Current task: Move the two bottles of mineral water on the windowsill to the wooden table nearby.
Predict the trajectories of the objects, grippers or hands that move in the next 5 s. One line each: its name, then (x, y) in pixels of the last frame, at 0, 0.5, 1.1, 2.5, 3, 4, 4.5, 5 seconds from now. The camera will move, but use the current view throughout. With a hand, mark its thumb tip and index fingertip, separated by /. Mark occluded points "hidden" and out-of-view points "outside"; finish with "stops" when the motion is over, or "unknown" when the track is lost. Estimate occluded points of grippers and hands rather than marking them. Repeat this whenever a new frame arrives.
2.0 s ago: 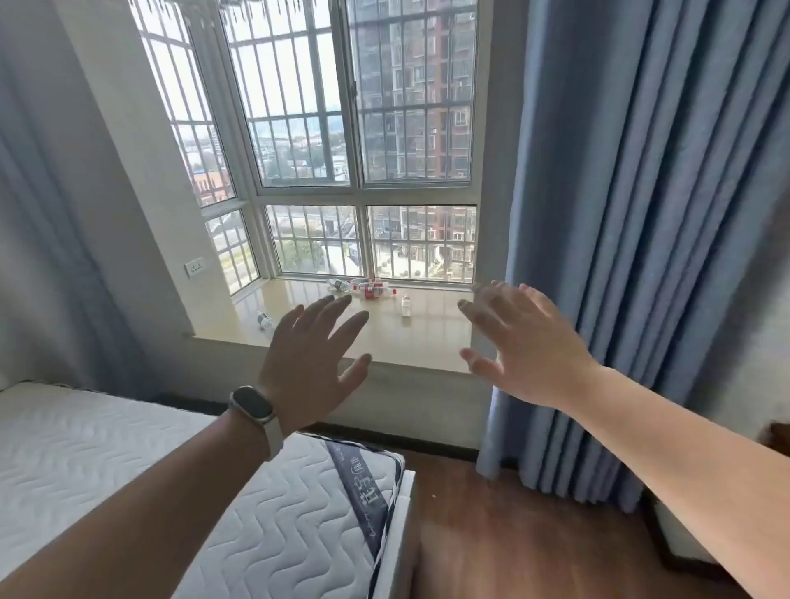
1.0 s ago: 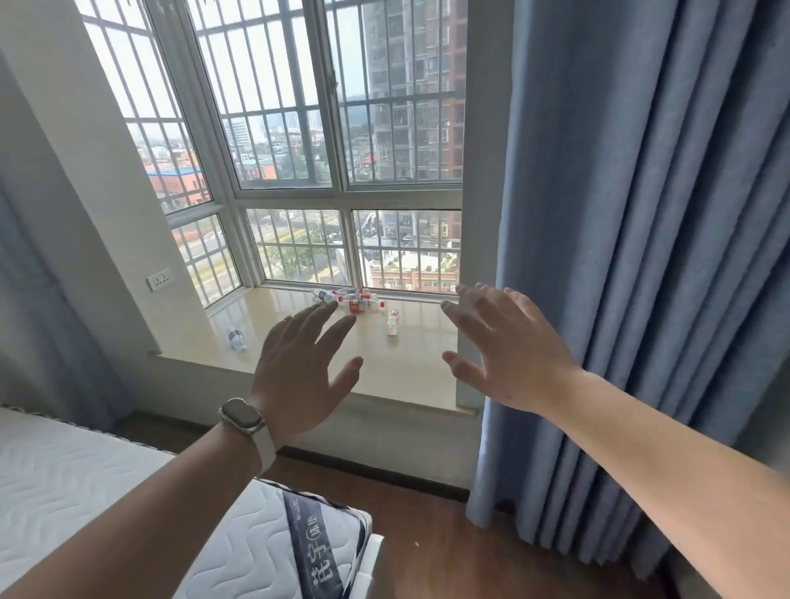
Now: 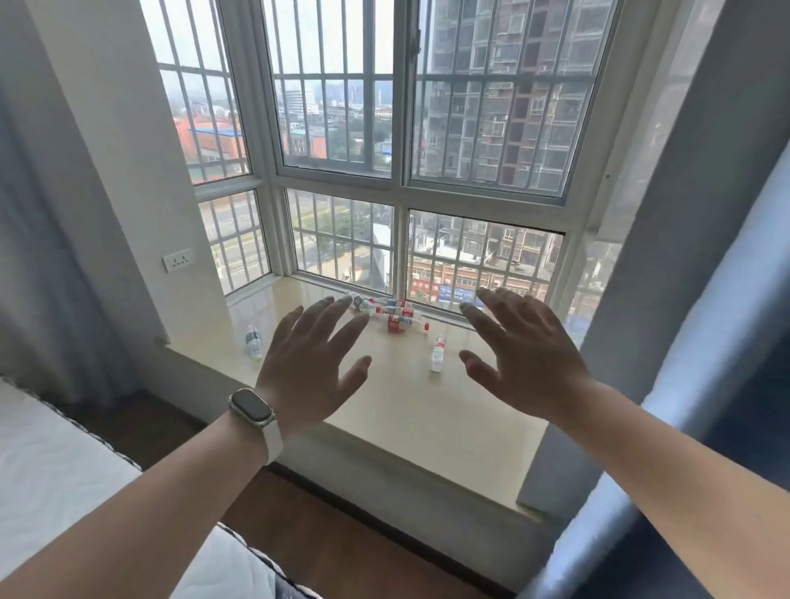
clear water bottle with green and orange label: (253, 342) (253, 342) (253, 342) (253, 342) (253, 342) (253, 342) (264, 343) (301, 316)
left hand: (364, 359)/(357, 320) (412, 294)/(400, 270) (382, 285)/(368, 267) (238, 250)/(235, 239) (237, 243)/(236, 236) (240, 330)/(253, 327) (249, 344)/(263, 341) (301, 320)/(299, 316)
right hand: (465, 354)/(471, 314) (477, 293)/(475, 266) (431, 283)/(426, 260) (276, 246)/(279, 236) (275, 235)/(279, 230) (310, 283)/(316, 276) (338, 299)/(347, 296) (351, 305)/(360, 297)

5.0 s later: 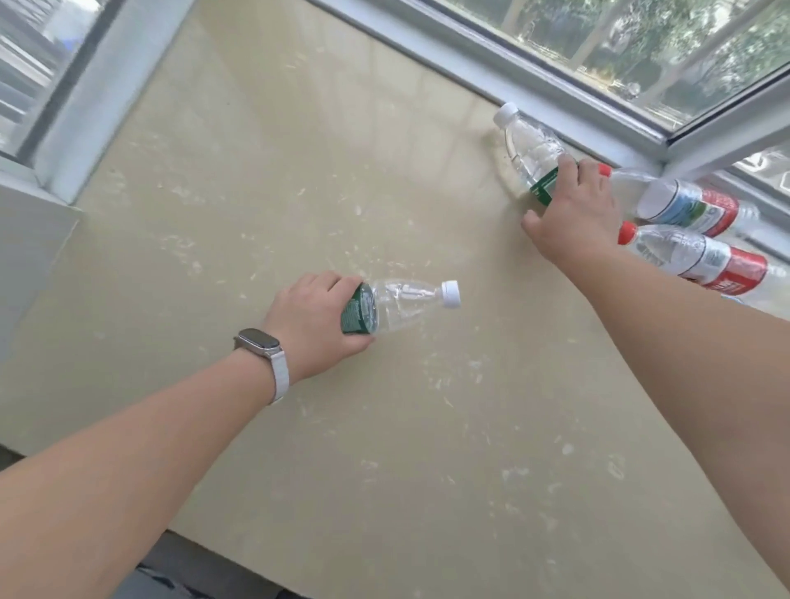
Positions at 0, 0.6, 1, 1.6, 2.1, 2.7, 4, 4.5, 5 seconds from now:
clear water bottle with green and orange label: (368, 308) (383, 278) (398, 273) hidden hidden hidden hidden hidden hidden
clear water bottle with green label: (547, 173) (544, 182) (590, 179) outside hidden hidden hidden hidden hidden
left hand: (371, 335)/(356, 287) (405, 303)/(383, 290) (424, 300)/(401, 282) unknown
right hand: (531, 213)/(567, 162) (537, 206)/(566, 181) (571, 217)/(614, 177) unknown

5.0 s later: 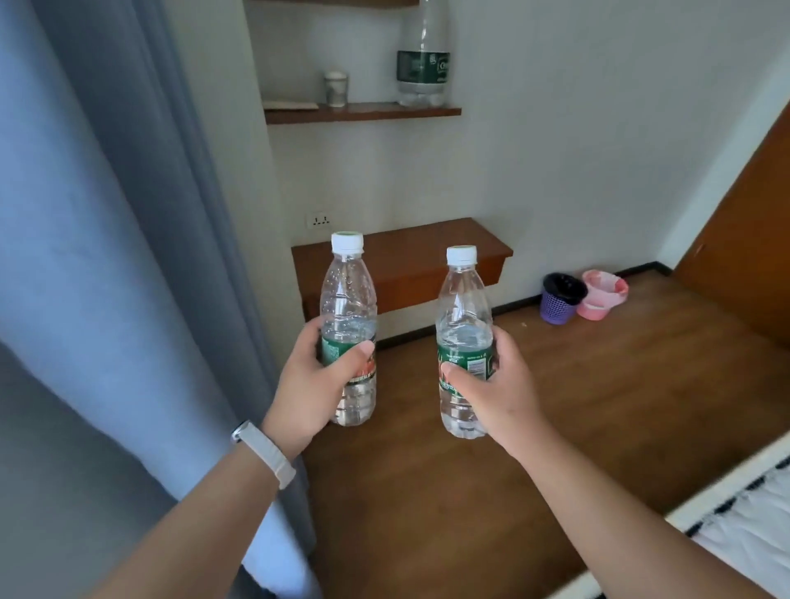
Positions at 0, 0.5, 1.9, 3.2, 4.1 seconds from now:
clear water bottle with green and orange label: (348, 333) (419, 251) (463, 173) (364, 204) (345, 220)
clear water bottle with green label: (465, 346) (513, 259) (516, 168) (416, 180) (378, 202)
left hand: (367, 342)/(348, 316) (446, 250)/(428, 230) (479, 164)/(472, 155) (383, 183)/(367, 185) (360, 206)/(347, 207)
right hand: (443, 369)/(467, 328) (495, 271)/(513, 249) (505, 177)/(517, 164) (413, 186)/(414, 177) (374, 209)/(380, 199)

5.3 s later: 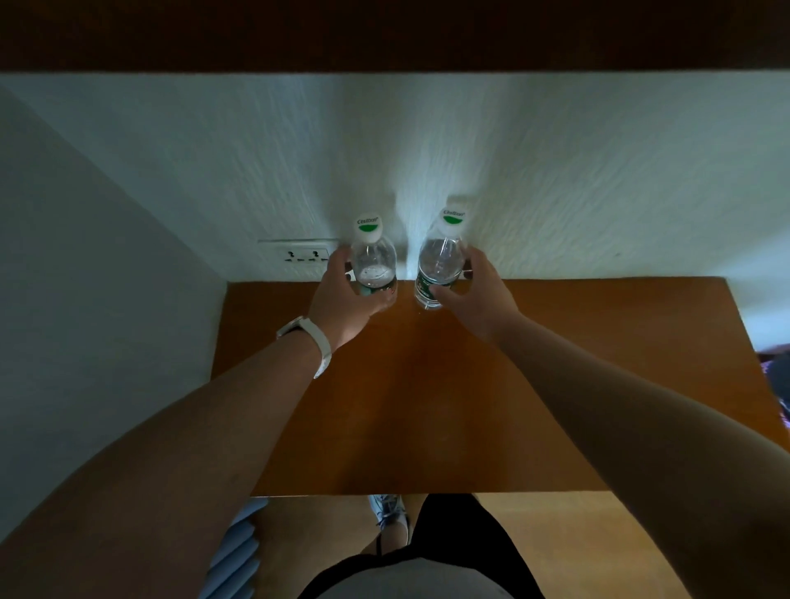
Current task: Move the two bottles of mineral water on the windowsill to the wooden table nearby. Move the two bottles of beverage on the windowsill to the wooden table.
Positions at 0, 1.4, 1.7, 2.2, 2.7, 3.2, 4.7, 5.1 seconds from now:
clear water bottle with green label: (441, 262) (504, 313) (504, 313) (504, 313) hidden hidden hidden hidden
left hand: (394, 298)/(360, 250) (449, 425)/(404, 352) outside/(355, 538) outside unknown
right hand: (432, 289)/(458, 249) (598, 367)/(561, 309) (565, 507)/(496, 412) outside unknown

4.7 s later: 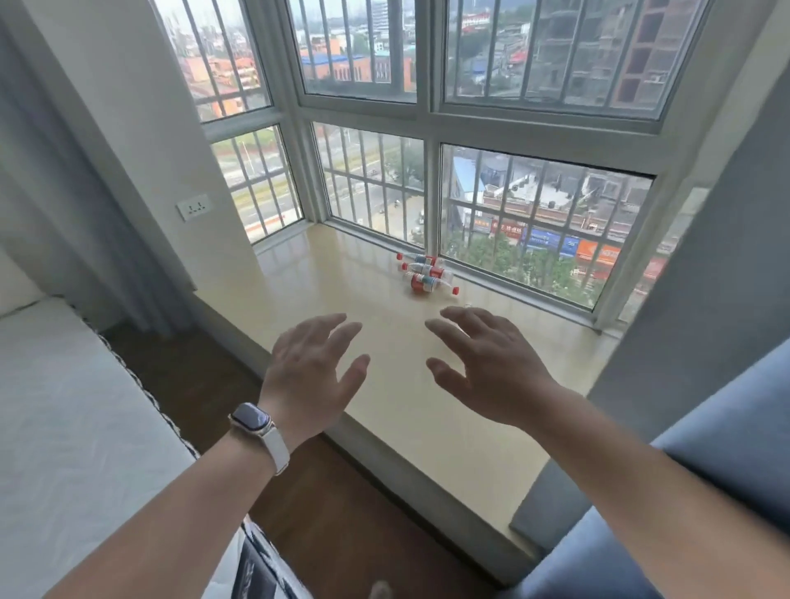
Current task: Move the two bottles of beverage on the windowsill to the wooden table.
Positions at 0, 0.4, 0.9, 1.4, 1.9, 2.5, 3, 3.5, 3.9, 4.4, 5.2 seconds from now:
red-capped bottle with red and white label: (431, 285) (431, 285) (431, 285) (431, 285) (431, 285) (431, 285) (431, 285) (431, 285) (428, 289) (424, 272) (402, 208)
square white-capped beverage bottle: (462, 327) (462, 327) (462, 327) (462, 327) (462, 327) (462, 327) (462, 327) (463, 326) (464, 327) (462, 304) (441, 218)
left hand: (361, 358)/(354, 333) (343, 298)/(342, 281) (323, 239)/(328, 231) (333, 233)/(341, 226) (385, 229)/(392, 222) (410, 237)/(416, 234) (420, 278)/(428, 271) (425, 287)/(434, 276) (426, 291)/(425, 283) (421, 273)/(423, 269) (394, 213)/(400, 199)
right hand: (433, 363)/(436, 330) (398, 313)/(408, 292) (366, 257)/(385, 248) (377, 248)/(396, 245) (423, 245)/(436, 244) (441, 249)/(453, 253) (449, 292)/(459, 296) (451, 319)/(477, 319) (452, 322)/(468, 326) (449, 301)/(467, 303) (428, 211)/(443, 218)

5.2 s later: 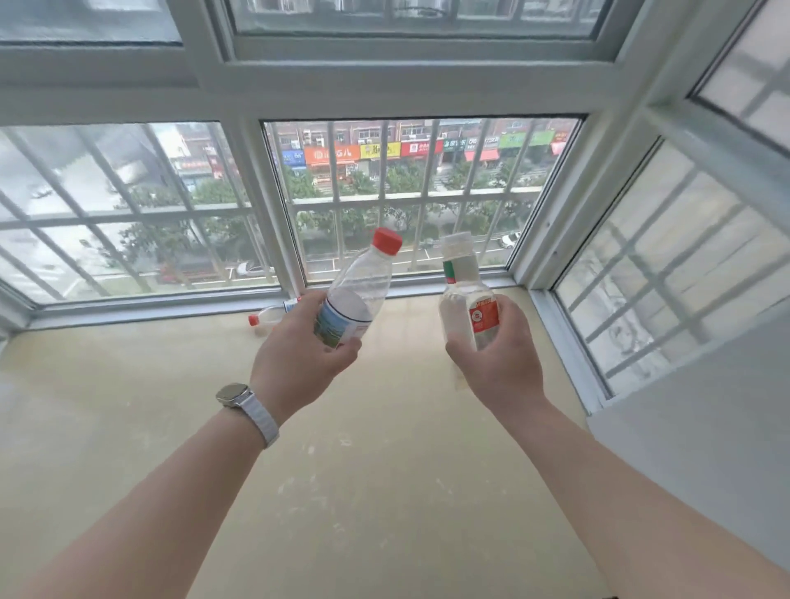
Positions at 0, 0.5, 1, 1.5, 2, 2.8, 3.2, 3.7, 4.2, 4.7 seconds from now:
red-capped bottle with red and white label: (344, 311) (393, 345) (674, 422) outside hidden hidden hidden hidden hidden hidden
square white-capped beverage bottle: (469, 311) (567, 404) outside outside hidden hidden hidden hidden hidden hidden
left hand: (356, 340)/(340, 301) (400, 388)/(386, 343) (695, 492)/(692, 446) outside unknown
right hand: (453, 316)/(477, 310) (538, 402)/(584, 408) outside outside unknown

